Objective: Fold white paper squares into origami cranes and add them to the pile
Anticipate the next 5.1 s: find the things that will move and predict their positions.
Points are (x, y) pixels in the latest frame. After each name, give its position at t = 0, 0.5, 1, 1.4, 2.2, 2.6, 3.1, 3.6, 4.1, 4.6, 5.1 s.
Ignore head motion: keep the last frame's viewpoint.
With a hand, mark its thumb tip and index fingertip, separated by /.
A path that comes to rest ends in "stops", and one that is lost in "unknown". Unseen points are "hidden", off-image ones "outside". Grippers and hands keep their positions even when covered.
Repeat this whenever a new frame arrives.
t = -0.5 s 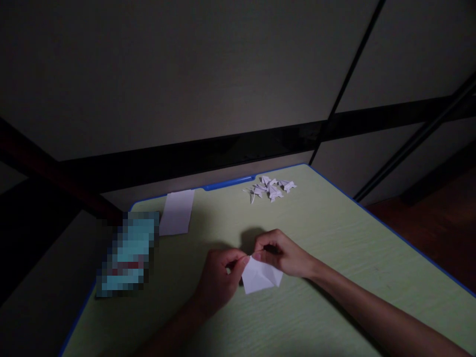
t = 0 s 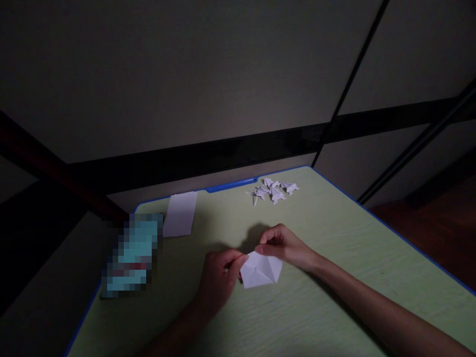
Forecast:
white folded paper square: (260, 269) (259, 272) (257, 267) (252, 259) (255, 260) (256, 263) (251, 259) stops
left hand: (246, 256)/(245, 275) (250, 256)/(244, 273) (247, 255)/(246, 272) (242, 248)/(241, 264) (245, 249)/(245, 264) (246, 252)/(247, 266) (242, 250)/(244, 264) (244, 250)/(247, 262) (255, 257)/(256, 253) (243, 253)/(251, 247) (243, 254)/(253, 248)
right hand: (254, 253)/(264, 256) (252, 254)/(262, 257) (254, 250)/(259, 254) (263, 238)/(257, 239) (258, 246)/(258, 246) (259, 250)/(254, 252) (263, 251)/(256, 251) (256, 260)/(246, 256) (254, 254)/(247, 251) (256, 240)/(251, 235) (251, 244)/(257, 251)

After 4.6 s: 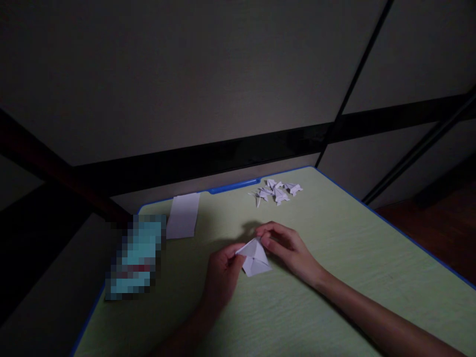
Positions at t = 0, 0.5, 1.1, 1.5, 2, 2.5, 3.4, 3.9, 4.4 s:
left hand: (247, 256)/(255, 249) (247, 257)/(256, 251) (254, 258)/(258, 256) (250, 253)/(255, 256) (244, 245)/(248, 248) (248, 250)/(252, 258) (253, 253)/(254, 261) (249, 250)/(251, 257) (249, 251)/(249, 266)
right hand: (260, 243)/(255, 238) (255, 247)/(261, 254) (256, 250)/(262, 255) (254, 249)/(260, 255) (255, 246)/(259, 253) (255, 248)/(265, 255) (254, 253)/(263, 257) (251, 259)/(260, 259) (256, 253)/(261, 262)

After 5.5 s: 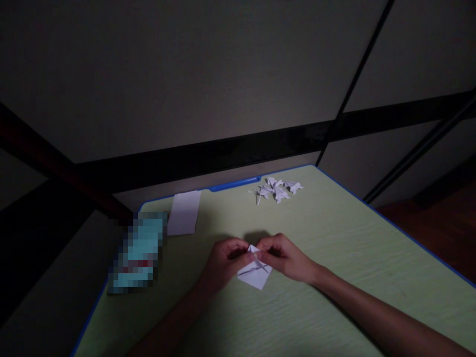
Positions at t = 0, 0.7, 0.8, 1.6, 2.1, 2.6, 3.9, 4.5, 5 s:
white folded paper square: (255, 269) (250, 268) (250, 268) (253, 264) (250, 252) (242, 248) (253, 256) stops
left hand: (258, 257)/(254, 257) (251, 247)/(248, 259) (251, 246)/(246, 259) (258, 257)/(250, 271) (253, 249)/(249, 257) (245, 244)/(245, 251) (252, 252)/(249, 263) stops
right hand: (254, 256)/(261, 267) (251, 255)/(259, 267) (250, 254)/(260, 268) (252, 251)/(255, 251) (255, 243)/(258, 241) (256, 258)/(252, 246) (255, 242)/(260, 248) (254, 241)/(262, 249) (253, 247)/(260, 250)

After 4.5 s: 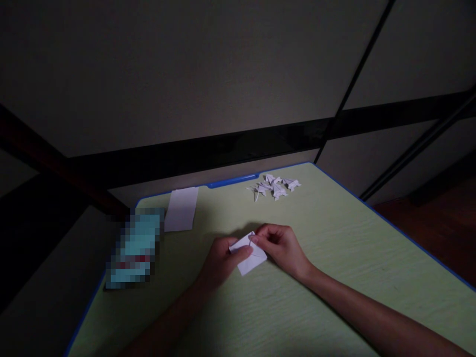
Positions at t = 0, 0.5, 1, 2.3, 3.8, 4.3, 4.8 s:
left hand: (250, 249)/(247, 258) (250, 248)/(247, 260) (253, 250)/(247, 261) (251, 249)/(246, 259) (251, 254)/(248, 258) (243, 239)/(241, 252) (250, 244)/(250, 247)
right hand: (251, 237)/(259, 245) (250, 243)/(256, 246) (250, 238)/(256, 244) (250, 245)/(258, 251) (251, 246)/(255, 240) (248, 247)/(251, 238) (251, 240)/(255, 233)

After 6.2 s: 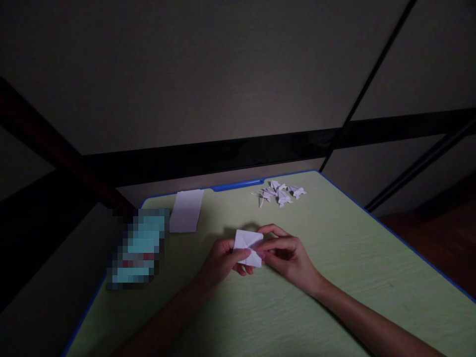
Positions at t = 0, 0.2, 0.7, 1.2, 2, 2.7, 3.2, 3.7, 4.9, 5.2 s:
white folded paper square: (248, 248) (249, 249) (248, 251) (249, 251) (248, 254) (246, 248) (246, 255) (249, 257) (252, 259) (254, 269)
left hand: (252, 252)/(256, 256) (252, 252)/(255, 258) (254, 252)/(256, 257) (255, 251)/(256, 259) (256, 256)/(256, 259) (249, 245)/(253, 250) (257, 255)/(254, 262) (260, 256)/(258, 261) (258, 261)/(258, 266) (259, 272)/(255, 277)
right hand: (259, 254)/(253, 252) (261, 255)/(255, 258) (260, 260)/(256, 265) (256, 247)/(263, 258) (253, 258)/(261, 262) (253, 259)/(264, 264) (254, 264)/(265, 269) (258, 257)/(267, 267) (257, 261)/(259, 272) (261, 270)/(267, 280)

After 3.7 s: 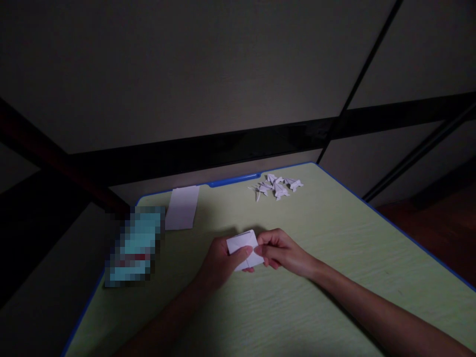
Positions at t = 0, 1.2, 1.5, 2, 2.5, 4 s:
white folded paper square: (245, 251) (248, 253) (250, 262) (252, 264) (248, 263) (246, 251)
left hand: (256, 249)/(255, 254) (254, 255)/(254, 260) (255, 265)/(252, 271) (254, 267)/(257, 269) (257, 260)/(251, 268) (248, 244)/(247, 253)
right hand: (254, 251)/(264, 260) (253, 255)/(255, 266) (257, 264)/(263, 273) (263, 265)/(262, 274) (254, 264)/(262, 276) (256, 246)/(258, 241)

